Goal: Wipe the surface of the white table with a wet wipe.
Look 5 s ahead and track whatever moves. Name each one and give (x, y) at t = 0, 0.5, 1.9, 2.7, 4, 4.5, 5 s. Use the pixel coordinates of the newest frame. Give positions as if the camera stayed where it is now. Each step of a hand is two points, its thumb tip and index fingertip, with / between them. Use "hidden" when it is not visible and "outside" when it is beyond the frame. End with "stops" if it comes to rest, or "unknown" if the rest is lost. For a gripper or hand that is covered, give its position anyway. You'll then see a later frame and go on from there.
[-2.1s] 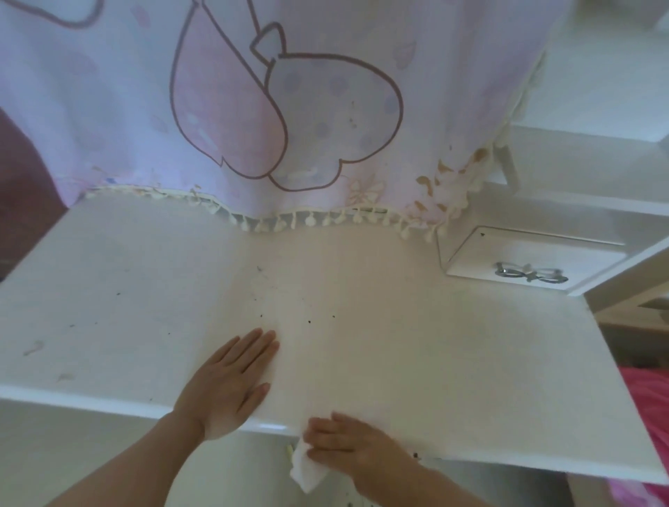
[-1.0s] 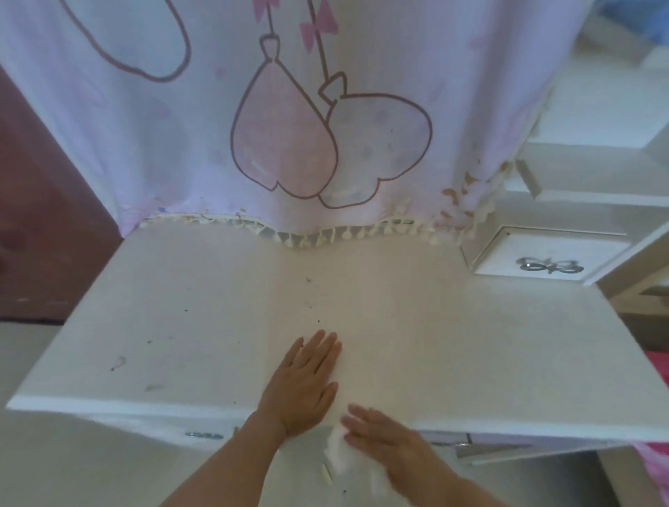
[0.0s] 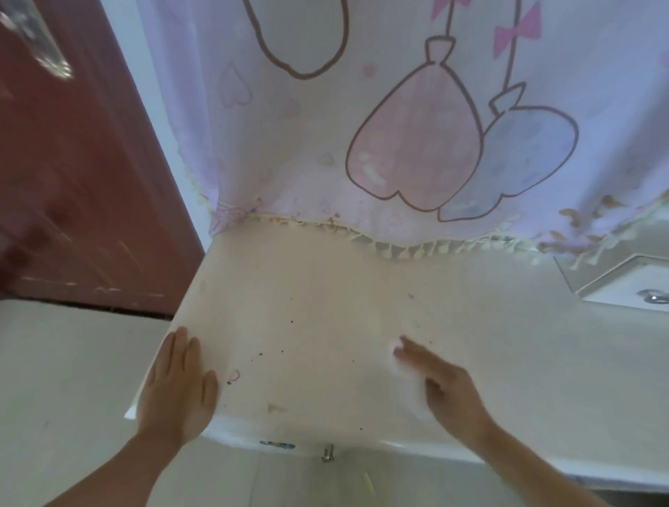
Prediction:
white wet wipe: (398, 350) (400, 287) (273, 421) (250, 506) (319, 406) (243, 307) (362, 347)
left hand: (209, 373)/(185, 362) (206, 374)/(183, 360) (207, 373)/(188, 352) (191, 371)/(191, 353) (188, 364)/(174, 335) (183, 347)/(179, 331) (291, 334)/(275, 327)
right hand: (420, 375)/(389, 351) (424, 303)/(396, 278) (274, 374)/(245, 376) (269, 467)/(250, 452) (335, 394)/(312, 405) (272, 317)/(246, 287) (387, 392)/(363, 355)

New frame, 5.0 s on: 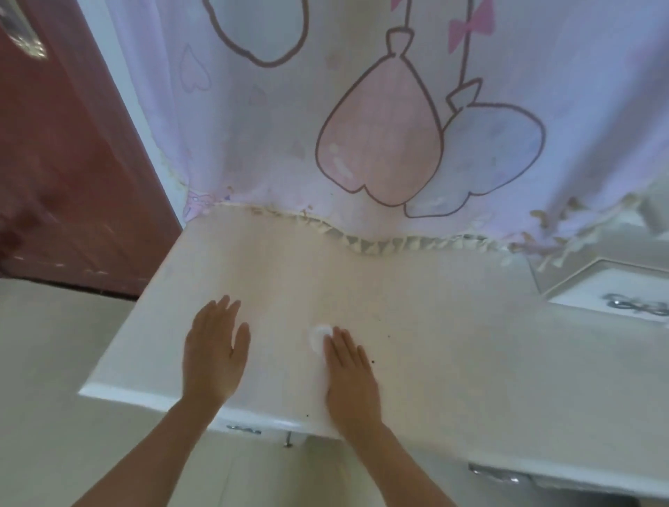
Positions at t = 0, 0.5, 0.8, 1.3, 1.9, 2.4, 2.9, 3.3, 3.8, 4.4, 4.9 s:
white wet wipe: (321, 338) (422, 363) (509, 352) outside (618, 351) (492, 279) (421, 282) (465, 262) (257, 223) (137, 342) (371, 378)
left hand: (245, 321)/(235, 314) (377, 375)/(363, 364) (461, 375)/(439, 357) (511, 393)/(477, 372) (497, 382)/(469, 359) (410, 383)/(386, 356) (406, 387)/(384, 363) (362, 380)/(348, 348) (130, 343)/(109, 338) (61, 368)/(68, 343) (275, 420)/(257, 396)
right hand: (340, 382)/(322, 346) (449, 409)/(421, 368) (529, 393)/(499, 378) outside (653, 381)/(626, 354) (489, 305)/(490, 280) (429, 316)/(418, 278) (444, 283)/(460, 266) (243, 247)/(259, 223) (138, 384)/(142, 336) (375, 430)/(376, 392)

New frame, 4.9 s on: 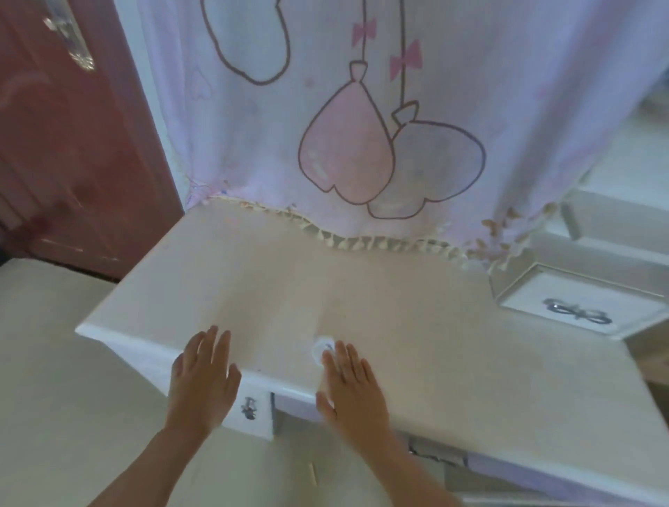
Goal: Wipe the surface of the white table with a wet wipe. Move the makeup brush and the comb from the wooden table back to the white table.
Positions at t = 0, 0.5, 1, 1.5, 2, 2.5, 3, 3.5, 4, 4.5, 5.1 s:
white wet wipe: (323, 349) (550, 397) (624, 394) outside outside hidden hidden hidden hidden hidden hidden
left hand: (230, 368)/(220, 352) (506, 447)/(478, 415) (572, 463)/(540, 422) (538, 478)/(514, 429) outside unknown
right hand: (318, 392)/(327, 363) (572, 444)/(563, 419) (627, 423)/(629, 402) outside outside unknown

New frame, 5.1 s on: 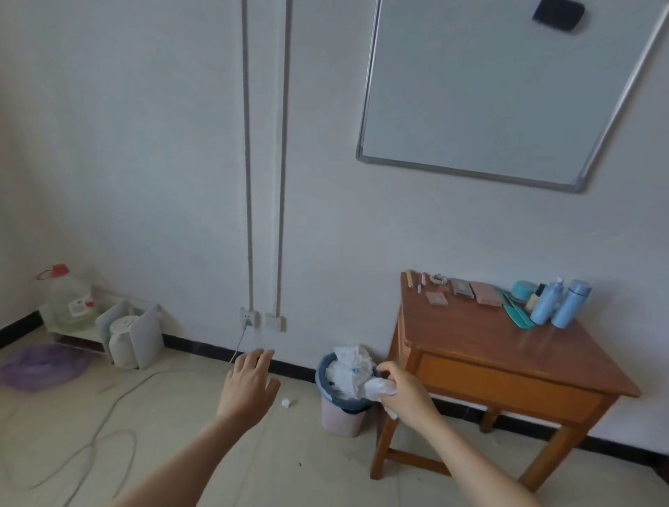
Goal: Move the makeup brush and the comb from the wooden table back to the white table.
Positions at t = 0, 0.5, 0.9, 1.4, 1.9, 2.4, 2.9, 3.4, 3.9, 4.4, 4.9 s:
white wet wipe: (379, 391) (342, 321) (355, 303) (358, 306) (359, 301) hidden hidden hidden hidden hidden hidden
slim gold makeup stick: (409, 279) (409, 279) (409, 279) (409, 279) (409, 279) (409, 279) (409, 279) (409, 279) (407, 282) (406, 265) (482, 248)
brown makeup brush with white end: (418, 283) (418, 283) (418, 283) (418, 283) (418, 283) (418, 283) (418, 283) (418, 283) (417, 283) (431, 274) (544, 260)
left hand: (276, 370)/(270, 342) (278, 313)/(275, 299) (307, 299)/(304, 291) (318, 292)/(312, 285) (337, 280)/(333, 273) (379, 261)/(377, 253) (412, 277)/(410, 274) (407, 277)/(409, 279) (409, 279)/(406, 281) (407, 265)/(405, 264) (484, 247)/(484, 246)
right hand: (380, 391)/(375, 367) (343, 329)/(337, 319) (358, 309)/(359, 300) (357, 307)/(359, 301) (378, 281)/(378, 274) (425, 270)/(427, 263) (445, 282)/(443, 277) (418, 284)/(417, 283) (411, 305)/(415, 292) (437, 271)/(434, 270) (546, 271)/(549, 261)

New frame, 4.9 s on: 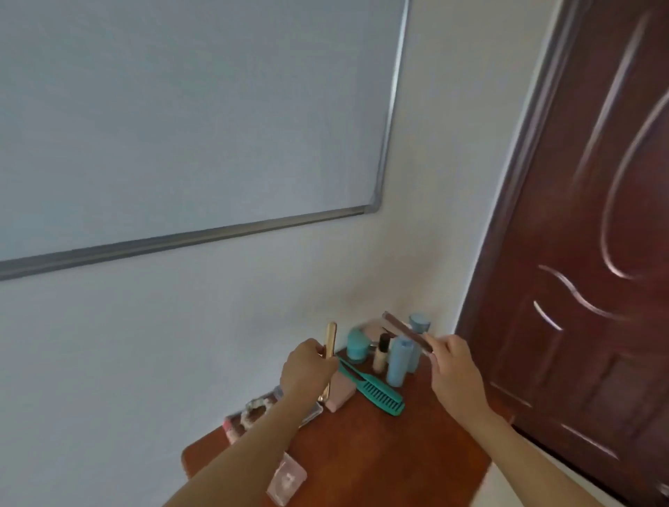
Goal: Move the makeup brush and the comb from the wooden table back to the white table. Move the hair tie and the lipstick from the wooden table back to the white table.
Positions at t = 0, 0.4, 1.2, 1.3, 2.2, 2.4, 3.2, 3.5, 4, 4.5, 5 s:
slim gold makeup stick: (328, 361) (632, 482) outside outside outside outside outside outside outside stops
brown makeup brush with white end: (410, 333) outside hidden hidden outside outside outside outside outside stops
left hand: (333, 359)/(328, 353) (636, 478)/(631, 477) outside outside outside outside outside outside outside outside outside
right hand: (432, 359)/(427, 341) outside unknown

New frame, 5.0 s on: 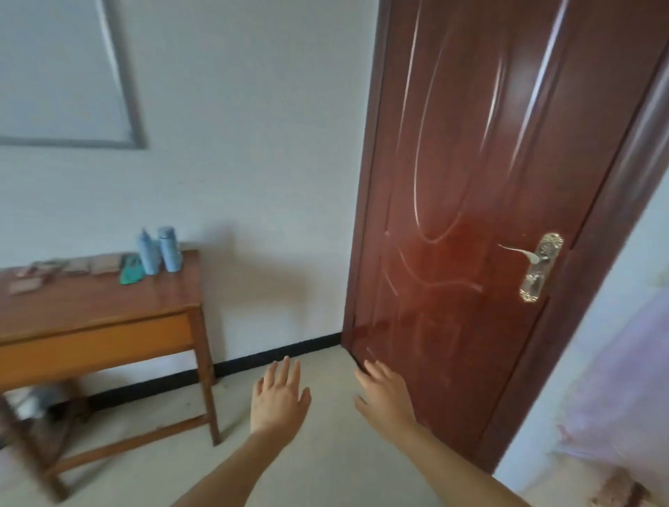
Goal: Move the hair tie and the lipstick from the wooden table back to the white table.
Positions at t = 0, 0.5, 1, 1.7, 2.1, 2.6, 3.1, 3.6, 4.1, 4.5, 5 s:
pink lipstick tube: hidden hidden hidden (25, 267) (25, 267) (25, 267) (27, 263) outside outside outside outside
cream scrunchie hair tie: hidden hidden (52, 263) (52, 263) (52, 263) (52, 263) (50, 266) (36, 253) outside outside hidden
left hand: (308, 379)/(296, 349) outside outside outside outside outside (29, 262)/(18, 267) outside outside outside outside
right hand: (355, 416)/(359, 401) (1, 431)/(11, 397) outside outside outside (48, 256)/(49, 257) (46, 265)/(53, 265) (38, 249)/(39, 253) outside outside unknown

